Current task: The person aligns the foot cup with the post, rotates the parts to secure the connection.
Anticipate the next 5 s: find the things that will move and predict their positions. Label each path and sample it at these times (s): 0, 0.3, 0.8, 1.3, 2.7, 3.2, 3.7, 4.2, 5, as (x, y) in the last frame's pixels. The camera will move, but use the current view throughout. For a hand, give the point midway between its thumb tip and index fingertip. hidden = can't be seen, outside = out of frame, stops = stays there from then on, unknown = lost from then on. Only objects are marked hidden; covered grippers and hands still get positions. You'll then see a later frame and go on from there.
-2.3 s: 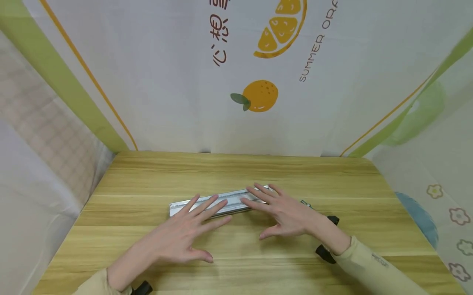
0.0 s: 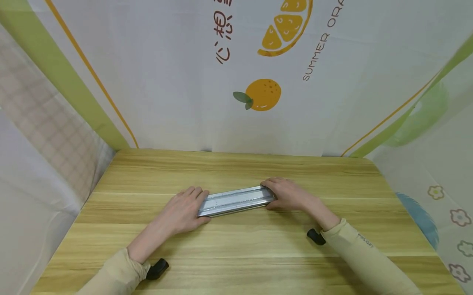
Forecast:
silver aluminum profile post: (224, 203) (224, 203) (226, 202) (230, 199) (243, 192) (249, 190) (253, 186) (258, 185) (257, 188)
left hand: (206, 207) (205, 208) (206, 208) (208, 206) (220, 205) (227, 205) (227, 195) (233, 200) (242, 208)
right hand: (260, 197) (260, 197) (262, 195) (267, 189) (281, 168) (286, 161) (286, 151) (287, 148) (271, 151)

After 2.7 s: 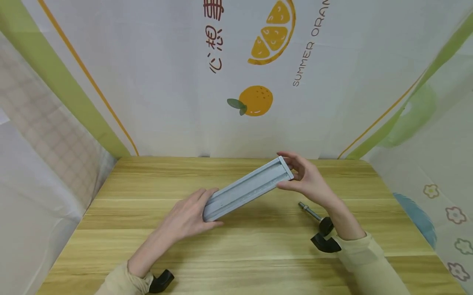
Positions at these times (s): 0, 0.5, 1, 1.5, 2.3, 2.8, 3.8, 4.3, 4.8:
silver aluminum profile post: (238, 193) (242, 191) (246, 187) (249, 185) (249, 188) (249, 190) (250, 182) stops
left hand: (217, 207) (223, 207) (223, 197) (228, 202) (237, 210) (242, 207) (242, 201) (242, 196) (242, 174)
right hand: (274, 170) (278, 163) (277, 153) (276, 149) (260, 153) (253, 157) (254, 149) (254, 148) (270, 142)

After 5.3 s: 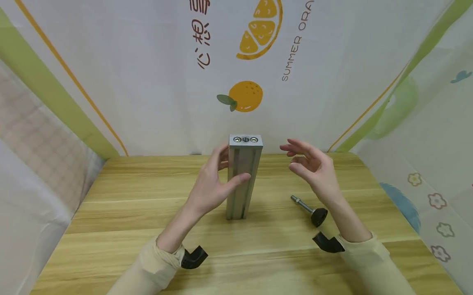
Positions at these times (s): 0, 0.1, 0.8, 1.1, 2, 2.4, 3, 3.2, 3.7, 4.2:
black foot cup with threaded stem: (311, 211) (311, 211) (311, 211) (311, 211) (303, 207) (303, 205) (298, 191) (299, 182) (299, 160) (300, 137)
right hand: (287, 152) (293, 156) (309, 188) (308, 200) (306, 217) (307, 213) (309, 194) (312, 184) (322, 159) (331, 132)

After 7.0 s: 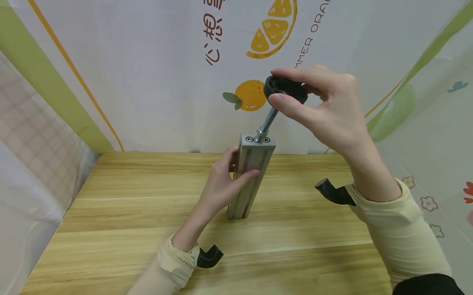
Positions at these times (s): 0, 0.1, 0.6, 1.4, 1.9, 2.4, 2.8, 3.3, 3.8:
right hand: (271, 88) (267, 88) (257, 87) (265, 93) (272, 85) (263, 87) (265, 86) (260, 86) (270, 86)

